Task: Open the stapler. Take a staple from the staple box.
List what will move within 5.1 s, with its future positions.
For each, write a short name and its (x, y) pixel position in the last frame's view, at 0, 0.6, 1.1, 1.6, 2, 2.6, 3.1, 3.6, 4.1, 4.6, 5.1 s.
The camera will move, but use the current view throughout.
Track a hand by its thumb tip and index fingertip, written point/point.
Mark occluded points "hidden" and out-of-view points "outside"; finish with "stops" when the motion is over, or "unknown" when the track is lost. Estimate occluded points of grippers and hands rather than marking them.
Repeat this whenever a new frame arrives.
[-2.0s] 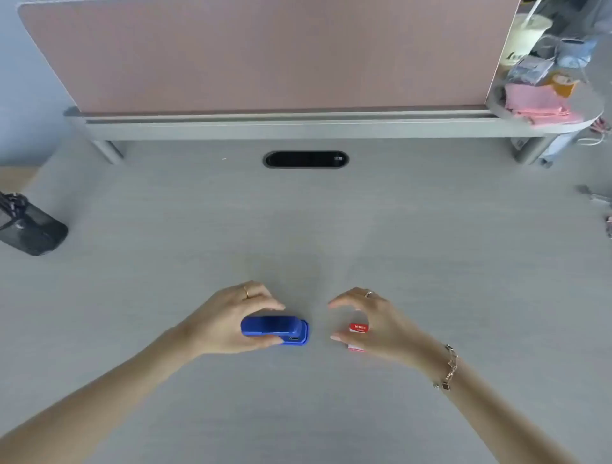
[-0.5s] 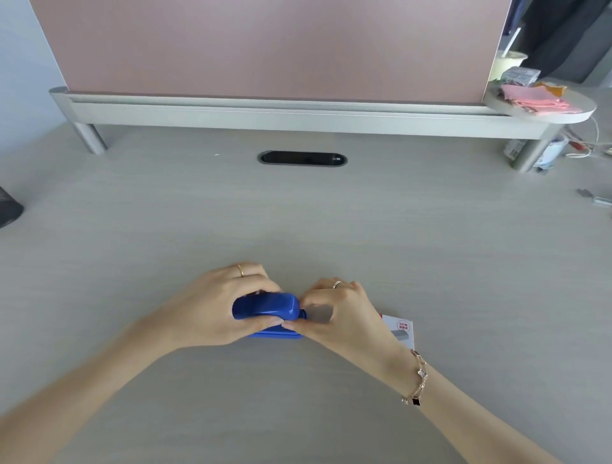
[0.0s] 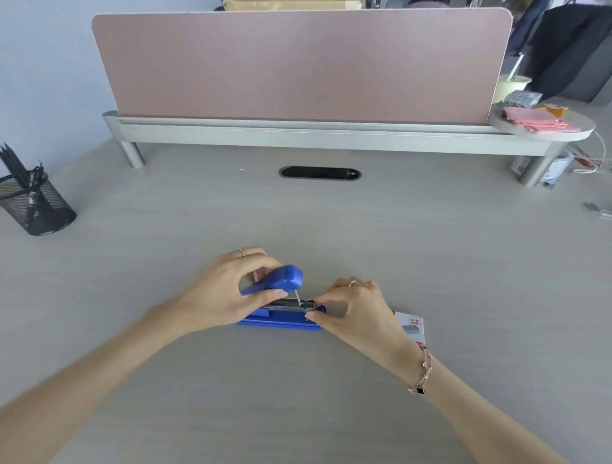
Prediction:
blue stapler: (281, 304) (243, 321) (237, 319) (239, 340) (240, 371) stops
red and white staple box: (408, 326) (408, 326) (408, 326) (408, 326) (408, 326) (402, 330) (400, 331) (398, 331) (397, 331) (393, 330) (389, 330)
left hand: (283, 292)/(285, 280) (199, 281)/(197, 270) (185, 314)/(185, 302) (215, 320)/(218, 284) (336, 315)/(340, 282) (392, 338)/(386, 316) (392, 346)/(387, 313) (371, 344)/(366, 313) (364, 336)/(360, 324) (375, 331)/(362, 321) (374, 311)/(361, 308)
right hand: (308, 309)/(310, 307) (305, 310)/(308, 312) (306, 312)/(307, 312) (310, 316)/(311, 311) (398, 324)/(395, 301) (417, 344)/(410, 317) (419, 344)/(410, 319) (429, 345)/(422, 321) (428, 344)/(424, 320) (407, 344)/(407, 316) (393, 340)/(402, 306)

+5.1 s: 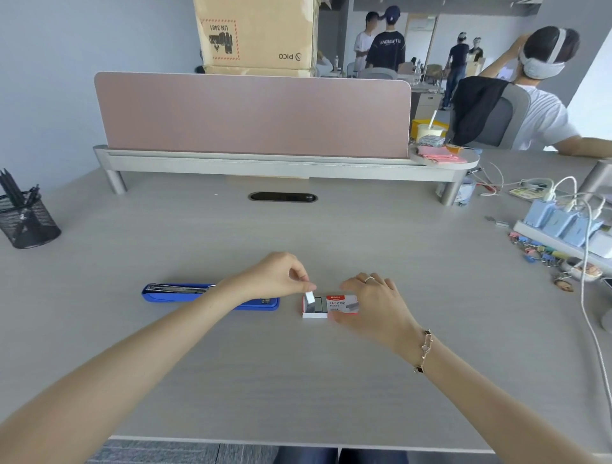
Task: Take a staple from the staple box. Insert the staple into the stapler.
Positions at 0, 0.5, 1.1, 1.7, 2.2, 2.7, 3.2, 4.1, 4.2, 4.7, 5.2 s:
blue stapler: (203, 294) (203, 294) (203, 294) (203, 294) (203, 294) (203, 294) (191, 298) (201, 297) stops
red and white staple box: (331, 306) (271, 324) stops
silver strip of staples: (310, 298) (307, 290) (277, 286) (260, 288) (258, 289) (256, 287) (254, 287) hidden hidden hidden hidden
left hand: (316, 287)/(307, 288) (308, 281)/(304, 287) (275, 291)/(274, 285) (256, 290)/(255, 287) (253, 291)/(252, 287) (252, 291)/(254, 287) (196, 299)/(203, 276) (162, 302)/(171, 291) stops
right hand: (330, 308)/(339, 286) (308, 298)/(314, 294) (285, 285)/(284, 279) (264, 282)/(265, 279) (260, 286)/(263, 283) (261, 285)/(263, 285) (262, 288)/(265, 285) (293, 292)/(306, 288) (294, 293)/(304, 291) (309, 290)/(311, 290) (316, 292)/(322, 288)

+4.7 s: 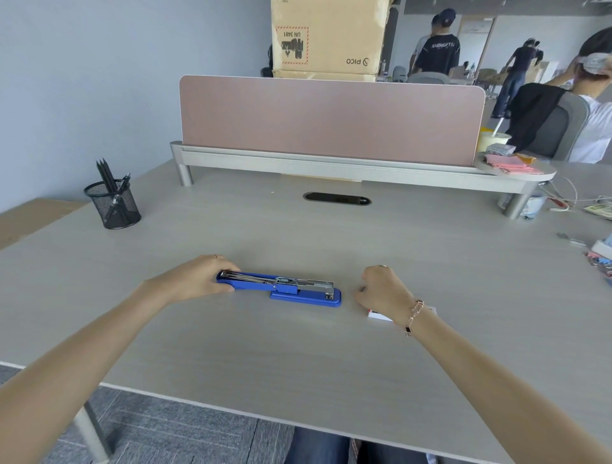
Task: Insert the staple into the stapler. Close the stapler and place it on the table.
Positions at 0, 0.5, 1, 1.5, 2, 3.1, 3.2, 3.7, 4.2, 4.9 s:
blue stapler: (281, 287) (281, 287) (281, 287) (281, 286) (281, 286) (307, 287) stops
left hand: (231, 289)/(241, 280) (231, 289)/(241, 281) (231, 289)/(241, 280) (231, 289)/(242, 278) (226, 284)/(233, 274) (305, 282)/(310, 272) (299, 286)/(305, 274) (298, 288)/(304, 280) (295, 287)/(303, 278) (287, 294)/(294, 284)
right hand: (370, 292)/(376, 291) (380, 295)/(385, 291) (372, 308)/(370, 299) (333, 299)/(334, 280) (327, 302)/(329, 285) (332, 302)/(337, 290) (329, 299)/(335, 288) (326, 284)/(327, 279) (326, 287)/(331, 281) (328, 304)/(334, 295)

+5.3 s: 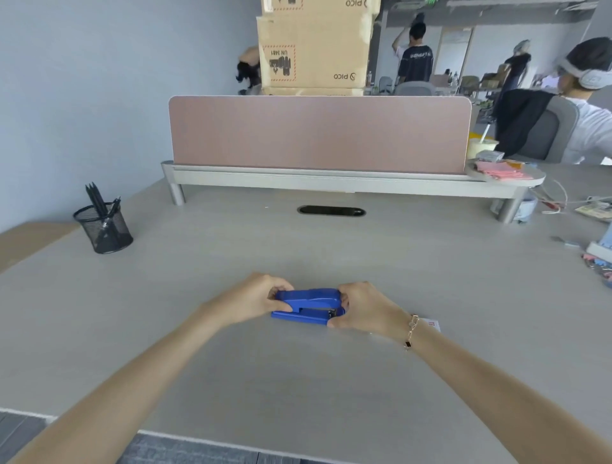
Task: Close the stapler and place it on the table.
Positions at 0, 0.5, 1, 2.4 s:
blue stapler: (308, 305) (334, 240) (339, 214) (341, 210)
left hand: (288, 308)/(296, 304) (318, 242)/(322, 236) (327, 217)/(329, 214) (326, 211)/(325, 204)
right hand: (332, 321)/(343, 312) (355, 251)/(361, 243) (355, 222)/(357, 215) (357, 218)/(361, 216)

